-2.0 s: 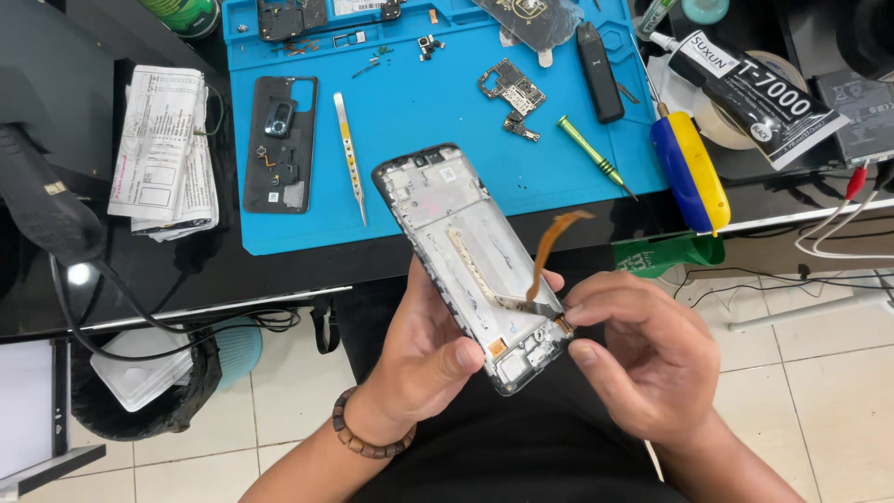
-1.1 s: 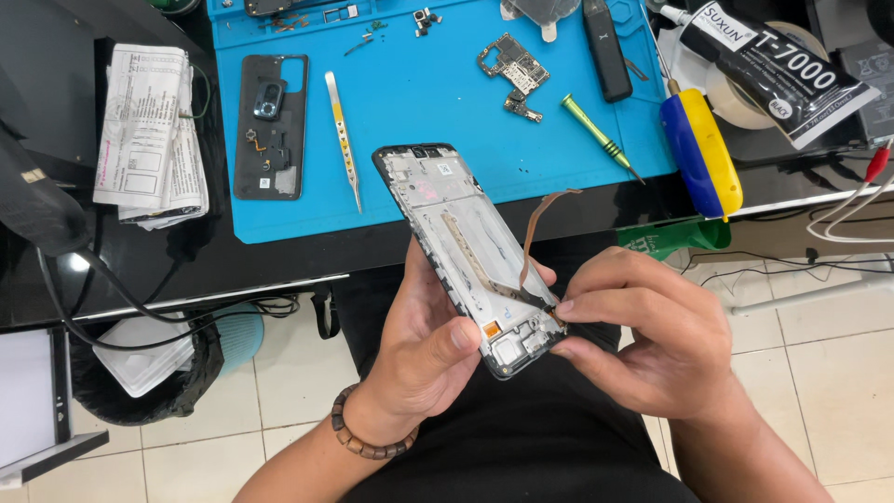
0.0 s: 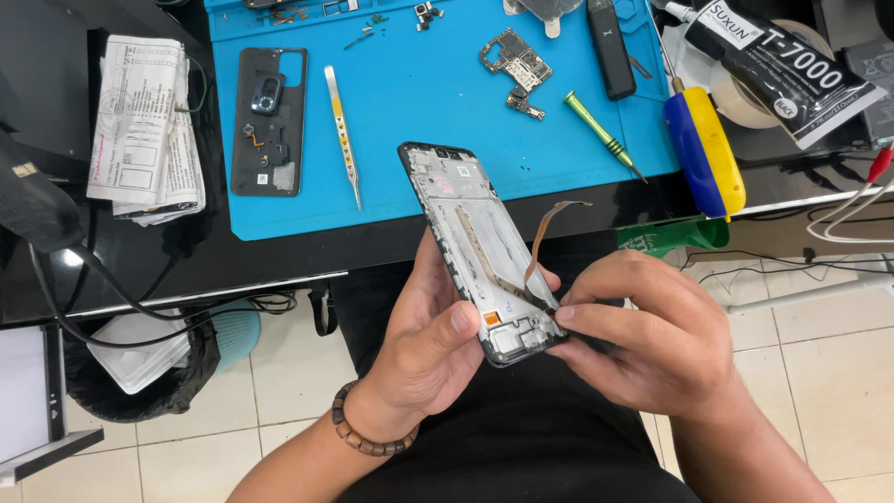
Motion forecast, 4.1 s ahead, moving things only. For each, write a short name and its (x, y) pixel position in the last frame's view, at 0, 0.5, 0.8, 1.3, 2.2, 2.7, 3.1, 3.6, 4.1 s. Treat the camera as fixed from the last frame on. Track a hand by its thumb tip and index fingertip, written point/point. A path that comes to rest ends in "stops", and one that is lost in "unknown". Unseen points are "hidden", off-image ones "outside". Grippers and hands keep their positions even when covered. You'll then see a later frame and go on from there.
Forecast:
left hand: (472, 313)/(492, 218) (469, 308)/(497, 217) (478, 311)/(500, 220) (472, 311)/(501, 221) (470, 312)/(508, 225) (474, 314)/(511, 226) (470, 314)/(512, 229) (470, 312)/(507, 225) (469, 304)/(504, 218)
right hand: (552, 348)/(568, 314) (556, 343)/(563, 316) (555, 339)/(559, 317) (556, 343)/(563, 327) (588, 343)/(587, 328) (589, 331)/(579, 324) (583, 330)/(569, 328) (574, 323)/(563, 326) (576, 342)/(562, 323)

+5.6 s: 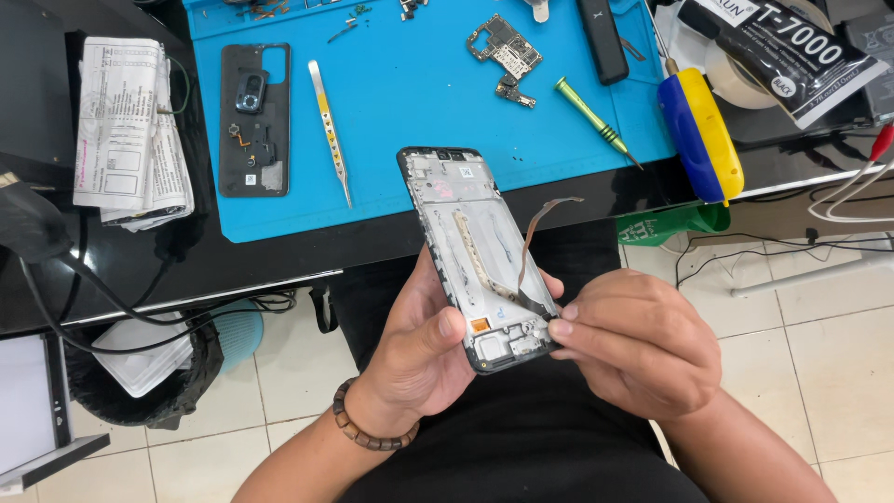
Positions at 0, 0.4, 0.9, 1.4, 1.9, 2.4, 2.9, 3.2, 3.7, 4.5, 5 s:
phone display frame with flex cable: (478, 258) (465, 244) (487, 250) (491, 250) (482, 249) (487, 258) (493, 261) (493, 265) (436, 260) (432, 267) (438, 276)
phone motherboard: (508, 47) (508, 47) (508, 47) (508, 47) (508, 47) (508, 47) (508, 47) (508, 47) (508, 47) (486, 41) outside
left hand: (456, 319)/(497, 225) (458, 299)/(481, 213) (494, 311)/(475, 207) (497, 309)/(477, 207) (486, 302)/(467, 211) (481, 304)/(470, 215) (483, 305)/(472, 219) (489, 312)/(474, 224) (438, 283)/(426, 215) (427, 288)/(419, 218) (433, 295)/(423, 226)
right hand: (561, 337)/(560, 324) (551, 334)/(549, 330) (531, 325)/(566, 317) (523, 306)/(572, 275) (508, 303)/(554, 263) (508, 314)/(558, 268) (509, 318)/(562, 272) (510, 321)/(562, 279) (492, 301)/(525, 245) (496, 62)/(510, 1) (490, 7)/outside

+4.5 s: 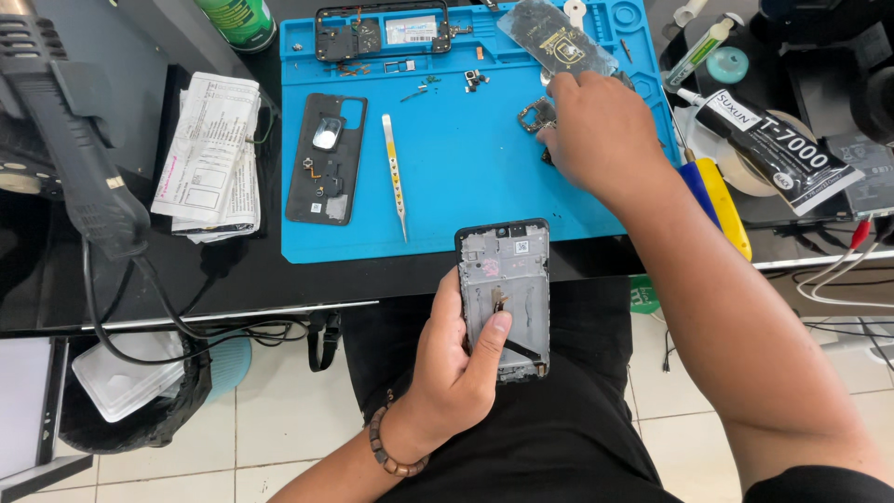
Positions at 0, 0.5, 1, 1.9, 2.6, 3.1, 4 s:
phone display frame with flex cable: (506, 298) (510, 306) (532, 313) (511, 294) (515, 302) (546, 321) (543, 328)
phone motherboard: (536, 117) (560, 85) (661, 329) (619, 377) (631, 363) (646, 335) hidden
left hand: (503, 315)/(495, 255) (509, 322)/(496, 262) (532, 313)/(525, 255) (511, 309)/(493, 248) (514, 319)/(496, 255) (545, 331)/(531, 264) (538, 330)/(532, 270)
right hand: (544, 135)/(561, 90) (563, 95)/(576, 85) (656, 289)/(628, 297) (569, 364)/(571, 374) (578, 357)/(581, 356) (593, 321)/(590, 293) (596, 318)/(583, 306)

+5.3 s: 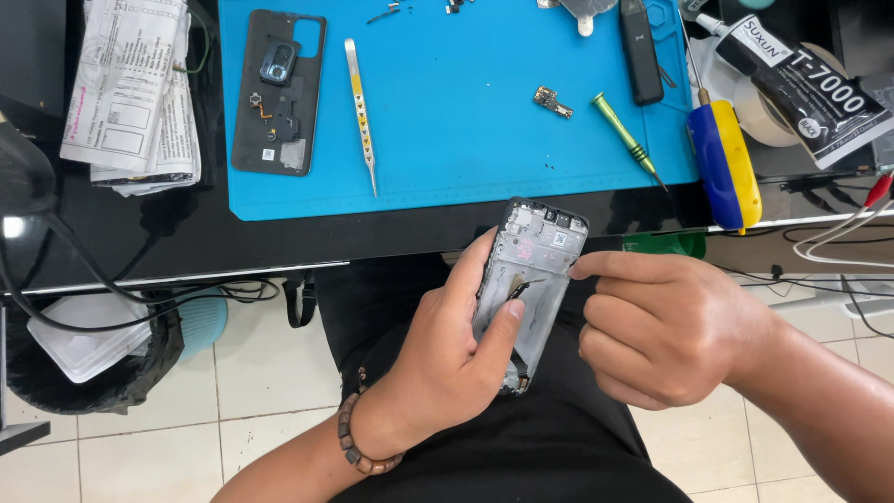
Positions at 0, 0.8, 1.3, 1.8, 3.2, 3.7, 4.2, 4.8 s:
phone motherboard: hidden hidden (652, 302) (650, 296) outside (673, 222) (650, 216) (662, 217)
left hand: (518, 301)/(516, 229) (513, 301)/(502, 225) (516, 295)/(501, 220) (516, 288)/(502, 222) (520, 291)/(502, 222) (535, 299)/(512, 224) (537, 301)/(518, 226) (528, 298)/(514, 228)
right hand: (596, 335)/(629, 347) (582, 319)/(624, 326) (655, 234)/(616, 247) (656, 269)/(637, 256) outside (705, 245)/(733, 194) (683, 239)/(706, 206) (697, 235)/(717, 198)

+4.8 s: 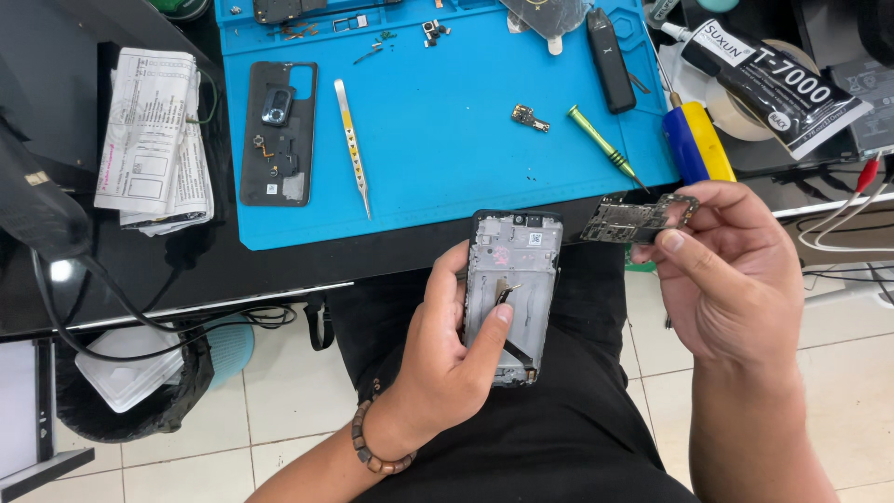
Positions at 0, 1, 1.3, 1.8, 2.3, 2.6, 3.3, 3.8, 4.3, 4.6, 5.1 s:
phone display frame with flex cable: (510, 295) (432, 142) (425, 155) (413, 164) (409, 159) (392, 129) (398, 129) (413, 135) (420, 147) (428, 157) (428, 161)
phone motherboard: (633, 221) (550, 92) (475, 74) (483, 91) (482, 91) (483, 89) (483, 71) (474, 58) stops
left hand: (503, 307)/(488, 242) (441, 169)/(398, 110) (434, 185)/(383, 127) (424, 196)/(377, 135) (418, 182)/(383, 114) (404, 158)/(358, 84) (404, 162)/(352, 80) (421, 161)/(344, 95) (441, 182)/(394, 126) (439, 187)/(399, 135) (433, 179)/(403, 135)
right hand: (666, 236)/(682, 200) (581, 100)/(589, 62) (503, 75)/(493, 38) (503, 90)/(513, 73) (465, 55)/(465, 21) (503, 119)/(495, 52) (508, 88)/(508, 35) (478, 193)/(473, 165) (487, 207)/(478, 183) (485, 212)/(479, 191) (478, 223)/(481, 205)

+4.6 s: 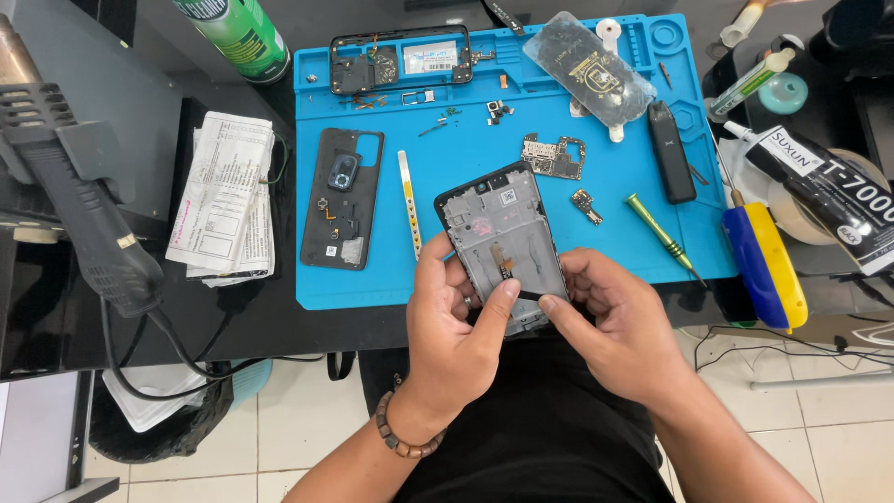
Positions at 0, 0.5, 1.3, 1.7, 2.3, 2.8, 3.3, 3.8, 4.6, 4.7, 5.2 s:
phone display frame with flex cable: (501, 251) (501, 256) (480, 253) (489, 250) (494, 244) (489, 250) stops
phone motherboard: (552, 156) (552, 156) (552, 156) (552, 156) (552, 156) (564, 158) (539, 58) (448, 11) (473, 53) (469, 56) (468, 59)
small camera module: (494, 109) (494, 109) (495, 109) (499, 115) (598, 130) (664, 244) (633, 54) (509, 26) (522, 37) (521, 39) (514, 48)
left hand: (510, 282)/(474, 227) (507, 277)/(479, 229) (483, 268)/(446, 218) (494, 263)/(461, 208) (492, 245)/(464, 232) (523, 160)/(530, 165) (503, 88)/(506, 84) (458, 64)/(449, 23) (477, 65)/(459, 50) (477, 68)/(449, 51) (475, 64)/(475, 55)
right hand: (546, 300)/(541, 278) (539, 310)/(542, 292) (506, 111)/(492, 97) (508, 112)/(500, 106) (613, 129)/(593, 130) (664, 251)/(673, 237) (626, 69)/(641, 50) (519, 31)/(519, 15) (526, 46)/(534, 29) (524, 48)/(533, 30) (516, 55)/(526, 20)

